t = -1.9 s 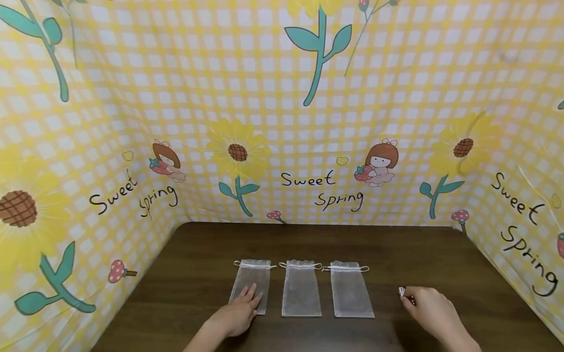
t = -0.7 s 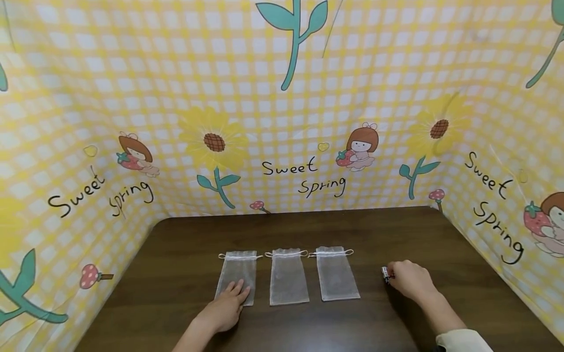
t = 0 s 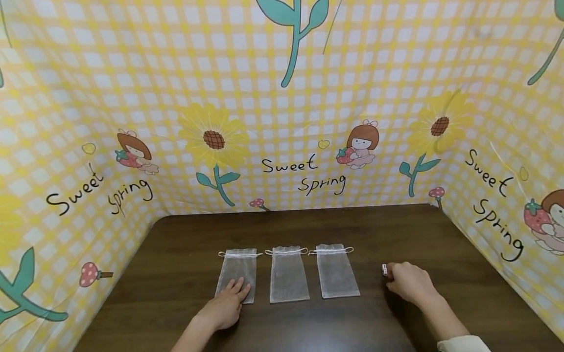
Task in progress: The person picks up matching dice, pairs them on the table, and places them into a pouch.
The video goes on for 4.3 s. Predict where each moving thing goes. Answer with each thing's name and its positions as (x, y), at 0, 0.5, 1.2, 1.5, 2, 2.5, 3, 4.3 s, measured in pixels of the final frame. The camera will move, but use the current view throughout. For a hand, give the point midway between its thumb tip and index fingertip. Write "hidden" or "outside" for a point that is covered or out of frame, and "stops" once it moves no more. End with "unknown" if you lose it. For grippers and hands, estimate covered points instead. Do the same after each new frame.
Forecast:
blue die: hidden (391, 283) (330, 312) (322, 324) stops
blue die: hidden hidden (395, 280) (395, 280) (395, 280) (395, 280) (394, 280) (338, 302)
right hand: (380, 281) (383, 285) (323, 310) (314, 323) (327, 293) (382, 270) (386, 279) (331, 301)

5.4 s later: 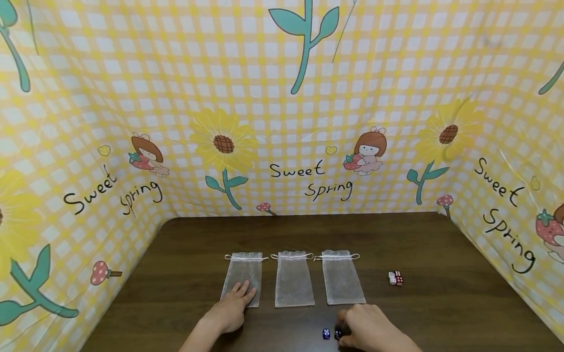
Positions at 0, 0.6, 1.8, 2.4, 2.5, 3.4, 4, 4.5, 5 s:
sheer white drawstring pouch: (242, 279) (243, 278) (243, 270) (294, 277) (299, 280) (314, 296) (314, 309) (312, 302) (306, 298)
left hand: (240, 299) (244, 295) (235, 284) (265, 288) (269, 295) (271, 293) (292, 295) (288, 294) (283, 291)
right hand: (331, 334) (330, 324) (331, 318) (320, 296) (321, 289) (335, 280) (318, 296) (316, 292) (326, 324)

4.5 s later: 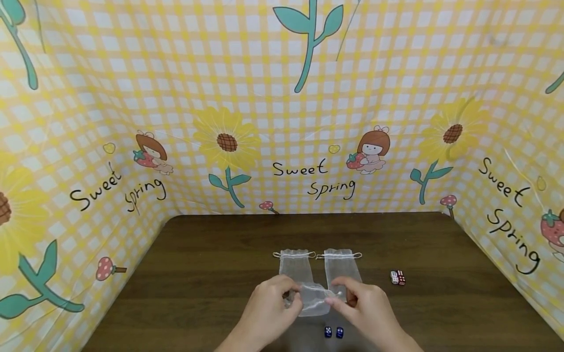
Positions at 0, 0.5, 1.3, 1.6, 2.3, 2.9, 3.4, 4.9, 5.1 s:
blue die: (328, 331) (328, 331) (328, 331) (328, 331) (328, 331) (328, 331) (328, 331) (341, 276) (332, 277)
blue die: (339, 332) (339, 332) (339, 331) (340, 325) (344, 283) (318, 300) (307, 327) stops
left hand: (290, 292) (285, 289) (286, 290) (286, 290) (291, 297) (295, 302) (291, 302) stops
right hand: (318, 290) (328, 322) (332, 330) (331, 325) (334, 282) (310, 298) (322, 280) (328, 276) (320, 277)

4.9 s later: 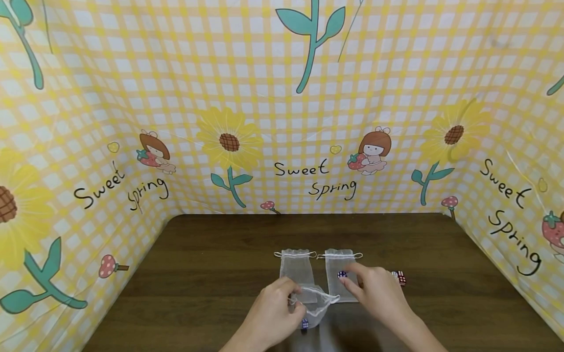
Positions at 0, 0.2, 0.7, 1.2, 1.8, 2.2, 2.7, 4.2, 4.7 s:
sheer white drawstring pouch: (315, 306) (315, 306) (311, 311) (312, 306) (315, 299) (317, 300) (317, 307) (312, 295) (310, 293)
blue die: (342, 276) (333, 276) (314, 298) (308, 322) (313, 319) (313, 316) (330, 318) (322, 313) (318, 310)
blue die: (305, 324) (305, 324) (306, 325) (303, 326) (308, 324) (308, 321) (323, 322) (315, 312) (311, 308)
left hand: (289, 297) (290, 298) (292, 298) (291, 298) (295, 299) (298, 298) (290, 289) (264, 278) (261, 277)
right hand: (329, 275) (320, 276) (304, 298) (310, 287) (324, 275) (326, 285) (335, 280) (366, 278) (367, 279)

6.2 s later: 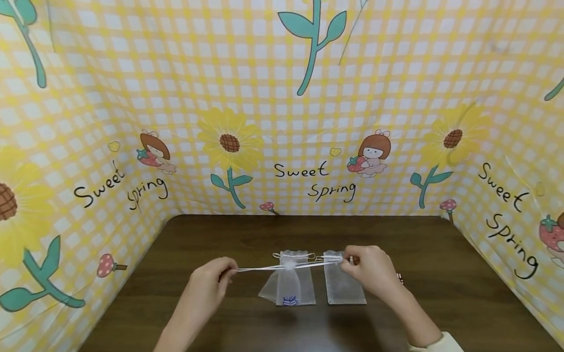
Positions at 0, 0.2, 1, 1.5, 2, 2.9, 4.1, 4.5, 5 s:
sheer white drawstring pouch: (283, 286) (265, 282) (232, 284) stops
blue die: (293, 300) (275, 296) (243, 302) (244, 302) (244, 302) hidden hidden hidden hidden
blue die: (286, 301) (269, 297) (236, 304) (237, 304) (237, 303) hidden hidden hidden hidden
red die: (401, 283) (401, 283) (401, 283) (401, 283) (401, 283) hidden (399, 281) (374, 292) (331, 337)
left hand: (228, 271) (211, 266) (183, 262) (190, 258) (193, 262) (273, 276) (278, 298) stops
right hand: (335, 263) (317, 260) (274, 261) (267, 255) (272, 253) (361, 253) (389, 283) (362, 293) (323, 337)

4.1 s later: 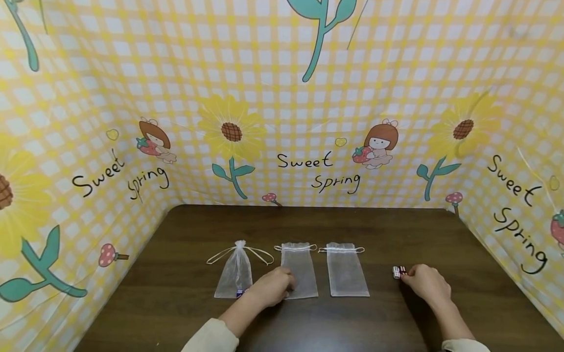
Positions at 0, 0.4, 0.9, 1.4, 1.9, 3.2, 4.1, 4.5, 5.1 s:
red die: (403, 275) (378, 286) (334, 330) stops
red die: (403, 269) (403, 269) (403, 269) (403, 269) (403, 268) (346, 321) (341, 335) stops
right hand: (392, 277) (365, 287) (326, 330) (332, 314) (392, 261) (335, 321) (334, 338) (339, 321) (338, 318)

